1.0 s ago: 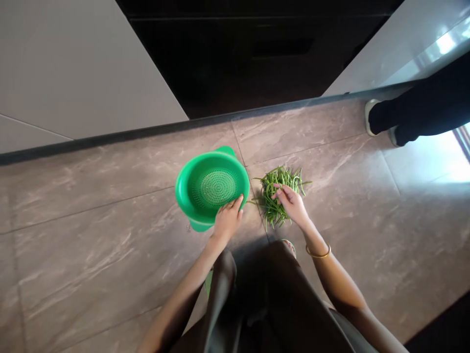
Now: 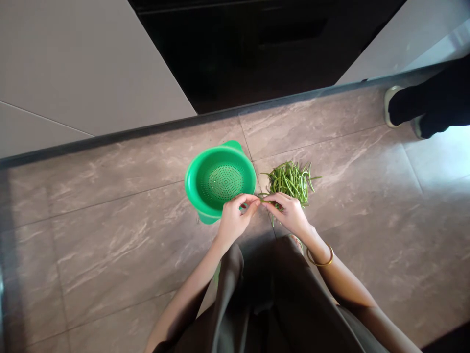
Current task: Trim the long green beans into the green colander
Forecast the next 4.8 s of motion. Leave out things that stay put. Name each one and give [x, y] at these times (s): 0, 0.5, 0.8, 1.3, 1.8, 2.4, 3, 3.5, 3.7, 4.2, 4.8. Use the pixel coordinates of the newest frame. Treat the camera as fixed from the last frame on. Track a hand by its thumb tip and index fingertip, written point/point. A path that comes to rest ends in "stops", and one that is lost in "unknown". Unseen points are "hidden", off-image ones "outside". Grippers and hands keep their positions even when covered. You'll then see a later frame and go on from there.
thin pale green bean: [263, 200] [260, 203] [258, 203] [275, 192] [318, 176] [263, 198] [261, 209] [277, 200] [302, 180] [272, 195] [258, 201]
left hand: [259, 202]/[259, 203] [256, 205]/[259, 206] [254, 203]/[256, 208] [259, 201]/[259, 205] [219, 189]/[220, 189] [259, 200]/[260, 200] [259, 211]/[259, 213] [254, 207]/[255, 209] [239, 199]/[240, 201] [242, 204]/[248, 203] [257, 206]/[258, 211]
right hand: [266, 204]/[262, 203] [265, 208]/[257, 205] [263, 207]/[255, 205] [293, 178]/[289, 175] [334, 169]/[335, 166] [268, 205]/[261, 200] [269, 211]/[261, 209] [291, 186]/[290, 184] [315, 175]/[313, 171] [279, 194]/[274, 189] [265, 207]/[254, 200]

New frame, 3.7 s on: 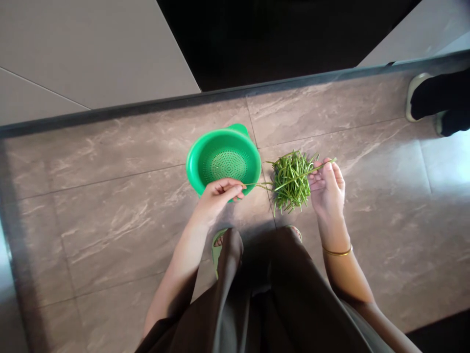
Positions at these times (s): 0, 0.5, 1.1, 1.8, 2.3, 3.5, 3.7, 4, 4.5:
thin pale green bean: [312, 171] [279, 183] [263, 189] [269, 189] [316, 167] [266, 188] [265, 190] [262, 191] [266, 181]
left hand: [243, 186]/[244, 188] [247, 191]/[252, 191] [263, 194]/[262, 200] [256, 196]/[257, 198] [211, 176]/[212, 176] [263, 193]/[263, 197] [264, 195]/[262, 199] [262, 197]/[261, 200] [241, 188]/[241, 190]
right hand: [327, 165]/[326, 161] [287, 184]/[281, 177] [271, 196]/[259, 188] [277, 191]/[269, 186] [329, 166]/[328, 160] [271, 193]/[263, 190] [271, 195]/[262, 191] [269, 198]/[259, 195] [285, 180]/[286, 177]

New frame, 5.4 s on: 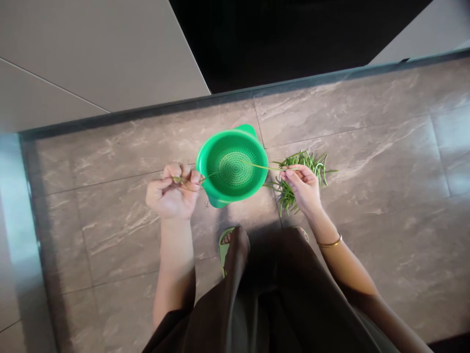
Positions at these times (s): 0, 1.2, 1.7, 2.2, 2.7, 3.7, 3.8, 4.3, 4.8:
thin pale green bean: [270, 168] [242, 162] stops
single green bean: hidden hidden [279, 183] [274, 187] [274, 191] [272, 193] [271, 191] [269, 199] [270, 193]
left hand: [168, 171]/[172, 184] [275, 193]/[274, 196] [272, 189]/[262, 202] [273, 192]/[273, 187] [274, 196]/[276, 194] [269, 193]/[269, 203] [265, 190]/[265, 201] [269, 196]/[262, 207] [266, 185]/[266, 201]
right hand: [288, 172]/[289, 168] [281, 183]/[283, 179] [281, 184]/[279, 176] [280, 188]/[276, 185] [280, 196]/[272, 192] [277, 199]/[272, 191] [278, 198]/[273, 193] [274, 204]/[268, 204] [274, 195]/[269, 190]

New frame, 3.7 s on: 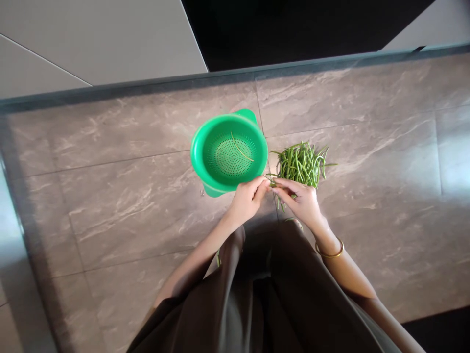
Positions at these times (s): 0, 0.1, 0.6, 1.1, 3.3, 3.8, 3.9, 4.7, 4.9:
bunch of long green beans: [301, 166] [301, 166] [301, 166] [301, 166] [301, 166] [304, 167] [305, 168] outside hidden
left hand: [269, 183]/[268, 194] [265, 180]/[264, 191] [268, 187]/[260, 198] [266, 175]/[264, 192] [216, 184]/[225, 203] unknown
right hand: [277, 190]/[272, 182] [277, 189]/[272, 184] [273, 195]/[266, 195] [274, 185]/[269, 180] unknown

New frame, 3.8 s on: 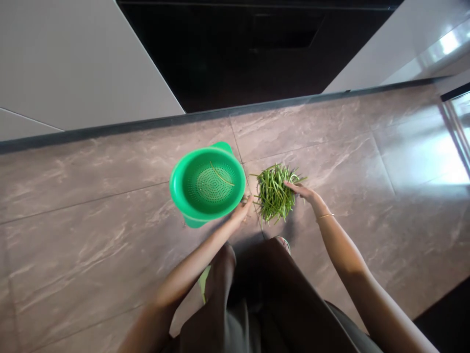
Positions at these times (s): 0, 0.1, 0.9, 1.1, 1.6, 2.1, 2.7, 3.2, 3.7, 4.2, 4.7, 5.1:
bunch of long green beans: [276, 190] [277, 190] [402, 130] hidden hidden hidden hidden hidden hidden hidden hidden hidden

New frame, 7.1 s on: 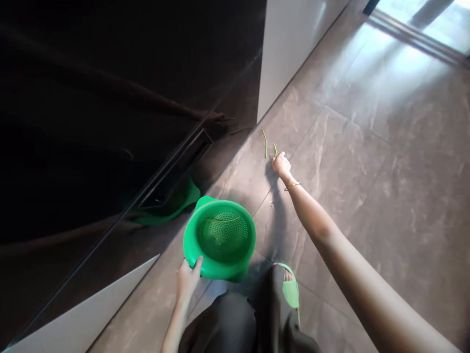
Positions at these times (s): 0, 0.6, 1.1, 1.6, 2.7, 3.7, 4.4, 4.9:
green plastic colander: [220, 238] [237, 244] hidden hidden hidden hidden hidden hidden
thin pale green bean: [222, 220] [240, 220] hidden hidden hidden hidden hidden hidden
few loose green beans: [275, 152] [316, 157] hidden hidden hidden hidden hidden hidden
left hand: [201, 256]/[197, 260] [199, 270]/[195, 277] unknown
right hand: [274, 158]/[279, 158] [311, 163]/[305, 174] unknown

